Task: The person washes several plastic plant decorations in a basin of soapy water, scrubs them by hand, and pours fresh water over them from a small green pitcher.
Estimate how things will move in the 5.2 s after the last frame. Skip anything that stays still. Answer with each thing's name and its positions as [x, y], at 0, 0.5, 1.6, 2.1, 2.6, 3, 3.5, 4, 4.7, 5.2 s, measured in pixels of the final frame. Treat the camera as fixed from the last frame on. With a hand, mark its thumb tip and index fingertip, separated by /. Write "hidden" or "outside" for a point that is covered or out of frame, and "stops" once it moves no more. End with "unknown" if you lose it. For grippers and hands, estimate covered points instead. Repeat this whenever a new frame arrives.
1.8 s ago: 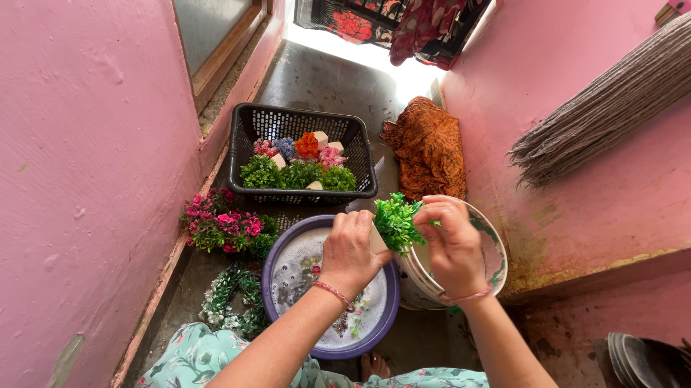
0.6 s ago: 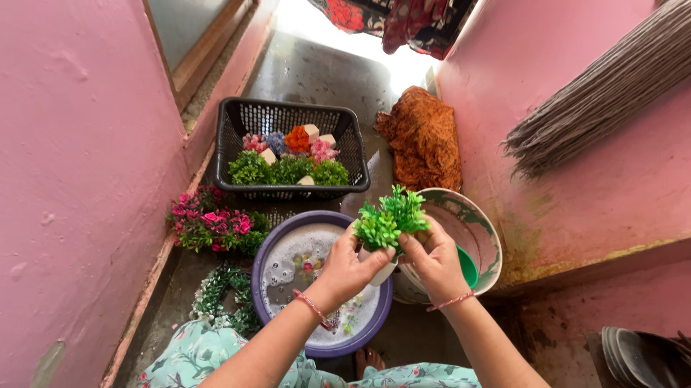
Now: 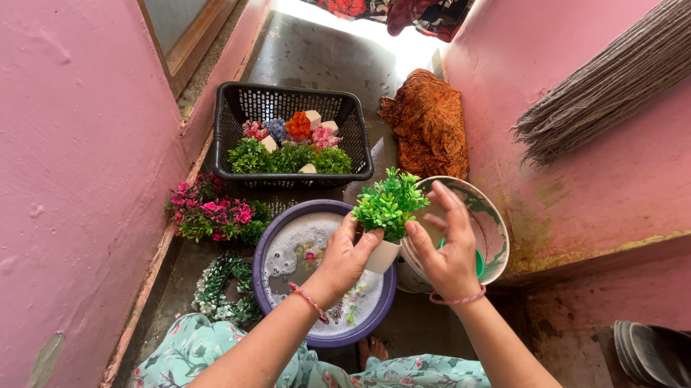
green plastic plant in a small white pot: [387, 218] [384, 215] [383, 211] [384, 212] [385, 214] [378, 212] [374, 208] [368, 208] [374, 216] [377, 214]
left hand: [379, 231]/[377, 217] [377, 231]/[373, 214] [381, 229]/[362, 201] [384, 233]/[363, 203] [384, 237]/[362, 203] [377, 231]/[354, 198] [372, 229]/[350, 197] [363, 225]/[358, 205] [352, 228]/[366, 206] [355, 227]/[369, 205]
right hand: [409, 226]/[437, 186] [400, 235]/[402, 230] [392, 239]/[395, 229] [400, 239]/[402, 231] [410, 240]/[406, 237] [429, 241]/[426, 236] [455, 237]/[453, 233] [549, 269]/[546, 264] [480, 372]/[493, 372] [497, 316]/[510, 285]

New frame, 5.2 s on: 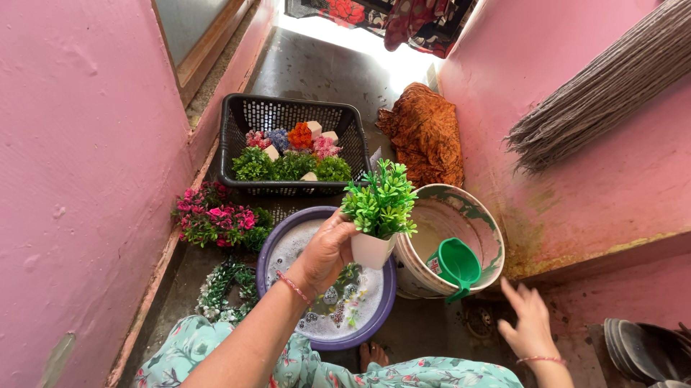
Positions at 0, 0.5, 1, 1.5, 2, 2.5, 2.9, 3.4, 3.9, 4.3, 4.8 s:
green plastic plant in a small white pot: [378, 211] [370, 207] [368, 208] [362, 205] [345, 197] [332, 189] [331, 186] [347, 194] [364, 212] [369, 214] [375, 215]
left hand: [357, 223]/[370, 203] [372, 226]/[362, 204] [367, 219]/[358, 203] [364, 218]/[353, 203] [345, 211]/[337, 194] [332, 202]/[321, 186] [330, 199]/[322, 184] [334, 206]/[340, 189] [348, 224]/[357, 203] [344, 218]/[371, 216] [355, 231]/[366, 210]
right hand: [494, 311]/[506, 280] [389, 235]/[393, 220] [401, 228]/[396, 226] [422, 228]/[426, 208] [423, 241]/[414, 219] [374, 295]/[366, 281] [362, 292]/[353, 274] [385, 256]/[366, 213] [379, 259]/[385, 220] [371, 263]/[356, 233] [379, 255]/[373, 233]

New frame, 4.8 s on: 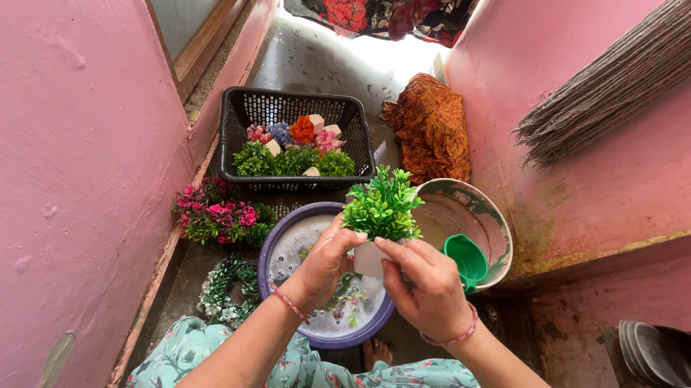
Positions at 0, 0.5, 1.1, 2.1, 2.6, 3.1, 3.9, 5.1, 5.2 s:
green plastic plant in a small white pot: [381, 217] [381, 216] [384, 218] [378, 214] [382, 212] [388, 215] [362, 202] [342, 196] [341, 194]
left hand: [360, 233]/[372, 211] [359, 238]/[371, 211] [367, 243]/[374, 210] [365, 238]/[366, 207] [370, 240]/[365, 200] [386, 259]/[374, 201] [367, 225]/[354, 194] [347, 220]/[334, 190] [343, 220]/[329, 189]
right hand: [386, 260]/[379, 237] [398, 240]/[396, 227] [395, 239]/[395, 234] [403, 238]/[402, 236] [396, 248]/[394, 243] [417, 241]/[417, 234] [452, 231]/[446, 219] [375, 281]/[369, 263] [374, 279]/[371, 266]

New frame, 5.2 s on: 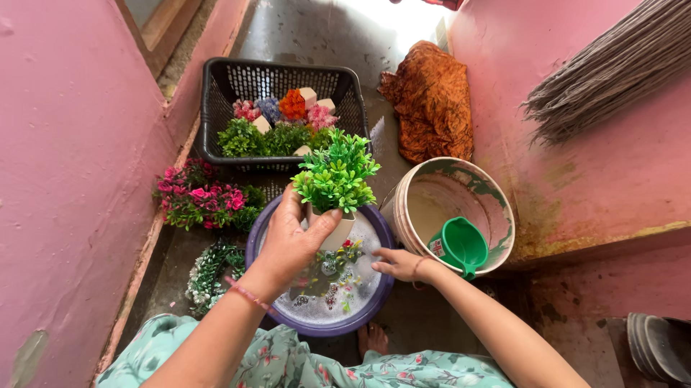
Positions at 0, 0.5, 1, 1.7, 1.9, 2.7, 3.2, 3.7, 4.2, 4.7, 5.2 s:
green plastic plant in a small white pot: [336, 184] [324, 192] [320, 191] [319, 191] [317, 190] [333, 183] [317, 178] [323, 185] [320, 182] [323, 182] [315, 181]
left hand: [338, 214]/[322, 178] [328, 218]/[315, 186] [323, 217]/[311, 187] [323, 216]/[310, 183] [320, 216]/[307, 186] [336, 212]/[315, 173] [321, 211]/[307, 174] [322, 210]/[314, 180] [319, 207]/[312, 179] [321, 206]/[314, 182] [312, 208]/[308, 178]
right hand: [373, 268]/[371, 254] [392, 278]/[397, 264] [440, 254]/[411, 246] [365, 240]/[361, 242] [368, 236]/[362, 241] [453, 224]/[417, 204] [535, 293]/[523, 265] [547, 260]/[501, 238] [525, 285]/[536, 237] [541, 310]/[556, 283] [579, 345]/[557, 307]

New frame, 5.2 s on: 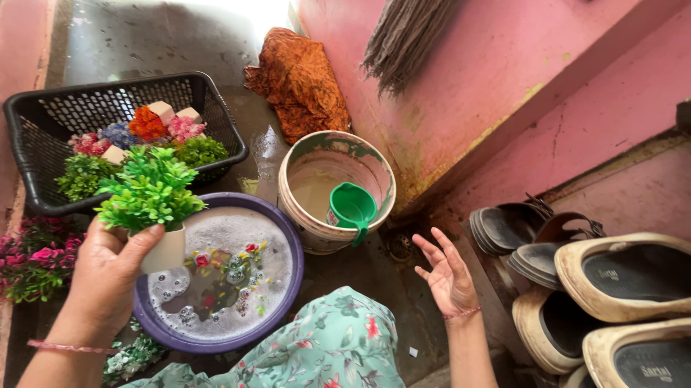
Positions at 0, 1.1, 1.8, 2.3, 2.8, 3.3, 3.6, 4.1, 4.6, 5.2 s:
green plastic plant in a small white pot: [152, 203] [146, 203] [193, 217] [209, 273] [191, 270] [169, 284] [166, 281] [190, 273] [132, 270] [116, 266]
left hand: [157, 229]/[146, 202] [150, 228]/[139, 200] [189, 251]/[196, 220] [176, 302]/[225, 243] [160, 305]/[215, 241] [120, 338]/[212, 232] [122, 330]/[209, 231] [150, 317]/[213, 248] [66, 329]/[161, 241] [103, 298]/[153, 255]
right hand: [450, 255]/[433, 232] [448, 248]/[409, 231] [433, 204]/[367, 158] [307, 205]/[247, 173] [310, 199]/[256, 177] [299, 228]/[299, 213] [240, 276]/[253, 258] [265, 258]/[269, 253] [401, 245]/[404, 247] [421, 282]/[414, 272]

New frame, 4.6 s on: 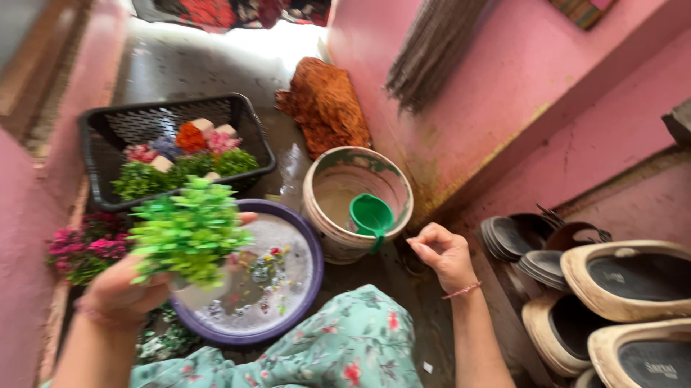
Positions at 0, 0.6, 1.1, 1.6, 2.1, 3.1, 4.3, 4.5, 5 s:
green plastic plant in a small white pot: [191, 239] [173, 242] [191, 229] [232, 225] [258, 218] [254, 214] [261, 231] [257, 237] [266, 228]
left hand: [143, 277]/[212, 220] [163, 265]/[200, 237] [156, 266]/[204, 208] [238, 259]/[239, 222] [253, 244]/[239, 201] [237, 232]/[224, 189] [262, 239]/[241, 197] [268, 257]/[239, 195] [262, 269]/[250, 199]
right hand: [416, 247]/[418, 249] [435, 291]/[429, 283] [448, 248]/[418, 239] [353, 200]/[353, 185] [361, 221]/[361, 216] [360, 223]/[362, 228] [281, 248]/[283, 206] [267, 267]/[266, 210] [271, 256]/[268, 198]

